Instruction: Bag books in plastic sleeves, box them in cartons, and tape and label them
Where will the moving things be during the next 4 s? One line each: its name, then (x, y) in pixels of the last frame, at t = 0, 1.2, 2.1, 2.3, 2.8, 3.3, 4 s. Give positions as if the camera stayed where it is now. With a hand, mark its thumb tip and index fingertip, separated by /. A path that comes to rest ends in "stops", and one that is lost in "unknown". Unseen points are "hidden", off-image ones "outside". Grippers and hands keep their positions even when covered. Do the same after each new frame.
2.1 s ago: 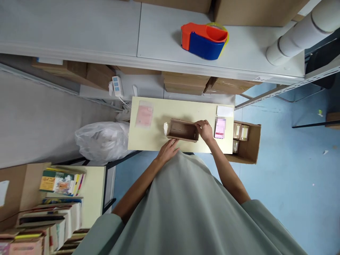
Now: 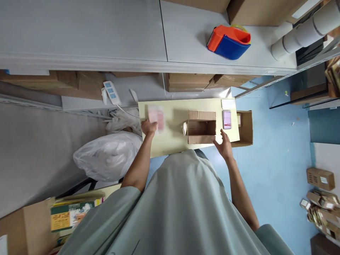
pink book in plastic sleeve: (156, 118) (206, 124) (200, 127) stops
crumpled scrap of tape: (185, 128) hidden (183, 128) (183, 128) (180, 129) (171, 128) hidden
left hand: (157, 122)/(152, 121) (198, 126)/(201, 123) (185, 128)/(182, 127) (185, 127)/(183, 128) (182, 126)/(179, 128) (170, 126)/(167, 129) (155, 122)/(147, 119)
right hand: (213, 138)/(220, 128) (210, 133)/(212, 120) (213, 131)/(211, 126) (213, 130)/(212, 127) stops

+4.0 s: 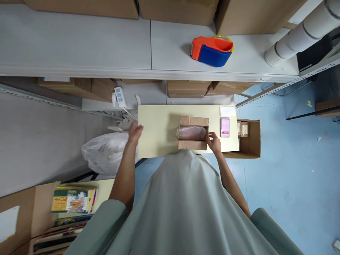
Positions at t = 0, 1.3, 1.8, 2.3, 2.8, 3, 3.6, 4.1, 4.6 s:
orange and blue tape dispenser: (212, 51) (212, 51) (212, 51) (212, 51) (208, 51) (208, 55) (195, 132) (183, 149) (192, 153)
left hand: (148, 125)/(142, 121) (181, 132)/(179, 119) (181, 132)/(181, 130) (185, 103)/(188, 101) (181, 76)/(188, 75) (175, 96)/(179, 93) (171, 138)/(172, 127) (165, 146)/(168, 146) (172, 145)/(176, 146)
right hand: (207, 136)/(207, 135) (205, 130)/(204, 126) (208, 131)/(204, 130) (220, 93)/(220, 82) (205, 61)/(211, 47) (204, 69)/(212, 58) (194, 141)/(200, 132) (190, 156)/(193, 145) (187, 157)/(199, 152)

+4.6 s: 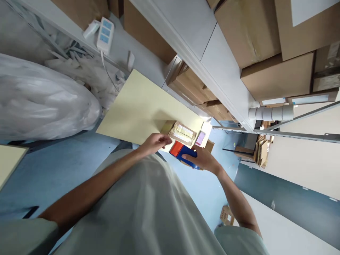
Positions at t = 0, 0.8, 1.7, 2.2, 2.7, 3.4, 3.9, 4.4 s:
orange and blue tape dispenser: (185, 154) (197, 136) (199, 141) (197, 143) (194, 142) (200, 147) (196, 143) (198, 134)
left hand: (171, 139)/(169, 141) (169, 126)/(169, 127) (172, 134)/(178, 128) (170, 134)/(171, 124) (173, 126)/(169, 125) (174, 126)/(169, 124) (170, 126)/(167, 125) (172, 125)/(169, 125)
right hand: (183, 155)/(191, 155) (193, 134)/(203, 138) (195, 139)/(204, 143) (192, 142)/(197, 145) (192, 140)/(193, 138) (198, 146)/(199, 146) (195, 144)/(195, 143) (198, 132)/(197, 137)

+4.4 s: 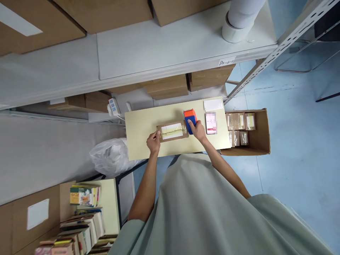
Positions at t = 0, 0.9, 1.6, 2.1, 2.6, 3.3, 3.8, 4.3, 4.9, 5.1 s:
small cardboard carton: (172, 131) (165, 130) (165, 131) (165, 129) (166, 130) (165, 135) (165, 135) (164, 138) (167, 141) (167, 141)
orange and blue tape dispenser: (191, 121) (190, 147) (196, 141) (195, 135) (194, 134) (187, 143) (195, 124) (187, 124) (182, 146) (185, 138)
left hand: (158, 131)/(159, 132) (157, 138)/(151, 128) (174, 130)/(172, 121) (178, 123)/(176, 115) (179, 124)/(178, 117) (177, 133)/(181, 129) (177, 134)/(180, 130) (155, 128)/(151, 127) (174, 133)/(176, 131) (174, 133)/(176, 132)
right hand: (188, 120)/(193, 124) (184, 152)/(193, 148) (192, 147)/(197, 142) (193, 141)/(195, 136) (192, 140)/(195, 134) (189, 146)/(187, 143) (193, 130)/(194, 125) (190, 127)/(186, 124) (184, 149)/(181, 149) (189, 140)/(186, 140)

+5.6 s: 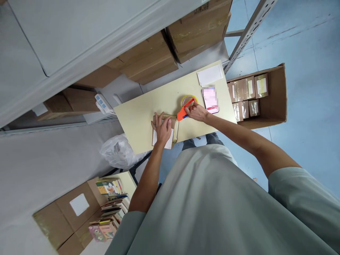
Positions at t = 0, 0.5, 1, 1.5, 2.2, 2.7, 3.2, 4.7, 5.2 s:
small cardboard carton: (165, 130) (160, 131) (158, 129) (158, 129) (162, 137) stops
orange and blue tape dispenser: (186, 108) (184, 117) (187, 125) (182, 110) (179, 138) (189, 111) hidden outside outside
left hand: (169, 120)/(170, 117) (164, 118)/(159, 115) (174, 126)/(169, 119) (171, 124)/(166, 118) (165, 124)/(168, 124) (167, 124)/(170, 126) (167, 124)/(171, 125) (117, 119)/(116, 106) (172, 155)/(169, 151)
right hand: (189, 112)/(187, 108) (189, 119)/(184, 117) (191, 127)/(186, 125) (184, 114)/(182, 111) (182, 141)/(180, 142) (192, 115)/(189, 113) unknown

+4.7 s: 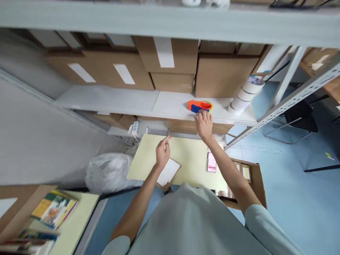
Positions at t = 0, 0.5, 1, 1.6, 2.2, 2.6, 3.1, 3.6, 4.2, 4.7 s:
small cardboard carton: (168, 174) (168, 174) (178, 167) (184, 169) (185, 164) (186, 166) (185, 163) stops
left hand: (167, 142)/(171, 136) (164, 196)/(163, 190) (169, 177)/(168, 175) (177, 168)/(173, 172) (172, 164)/(174, 165) (170, 174)/(174, 169) (180, 157)/(179, 148) (209, 145)/(207, 145) (210, 143)/(208, 142) (210, 141)/(208, 142)
right hand: (196, 119)/(196, 117) (188, 167)/(182, 163) (190, 167)/(190, 165) (191, 171)/(196, 172) (197, 173)/(195, 173) (198, 181)/(196, 177) (210, 164)/(210, 163) (220, 146)/(220, 144) (218, 143)/(220, 143) (220, 143)/(219, 145)

